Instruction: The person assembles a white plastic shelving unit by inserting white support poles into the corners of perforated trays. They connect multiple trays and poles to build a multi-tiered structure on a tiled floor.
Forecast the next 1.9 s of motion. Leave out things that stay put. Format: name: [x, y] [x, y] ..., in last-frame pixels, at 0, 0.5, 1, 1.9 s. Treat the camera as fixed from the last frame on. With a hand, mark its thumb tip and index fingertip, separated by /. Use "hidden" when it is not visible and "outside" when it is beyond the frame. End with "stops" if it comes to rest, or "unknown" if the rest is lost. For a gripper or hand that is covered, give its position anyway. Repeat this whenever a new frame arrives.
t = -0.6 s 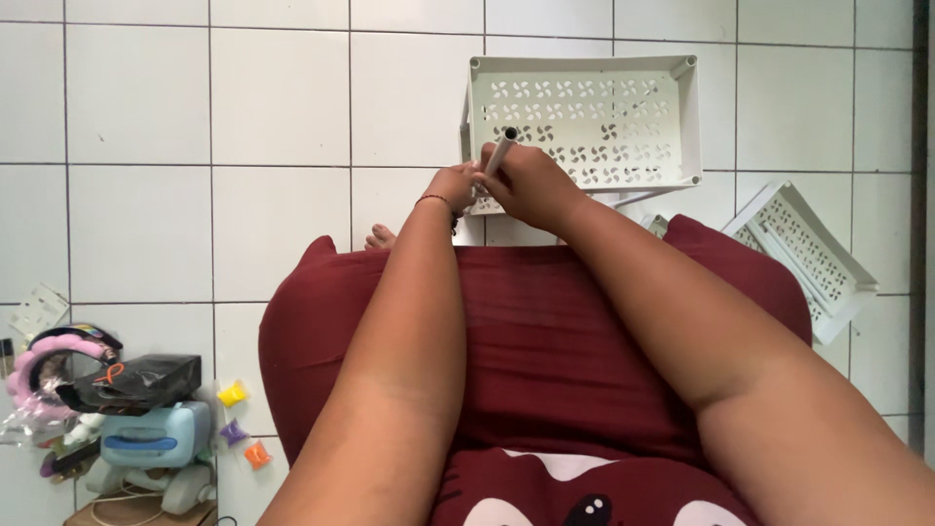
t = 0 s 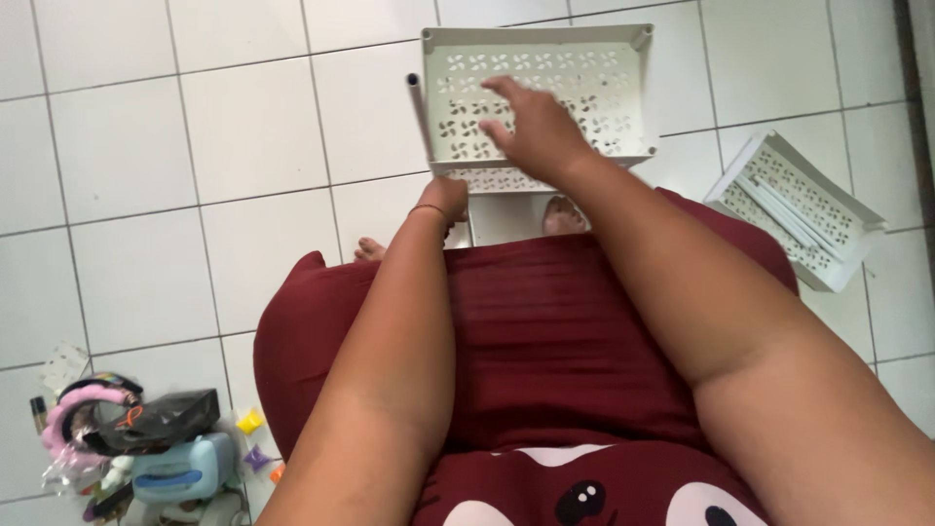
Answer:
white support pole: hidden hidden [622, 209] [629, 182]
left hand: [467, 189]/[460, 194] [557, 186]/[561, 139] [531, 211]/[548, 147] [515, 210]/[537, 153]
right hand: [479, 126]/[482, 84] [837, 115]/[818, 122] [623, 290]/[637, 275] [588, 250]/[591, 241]

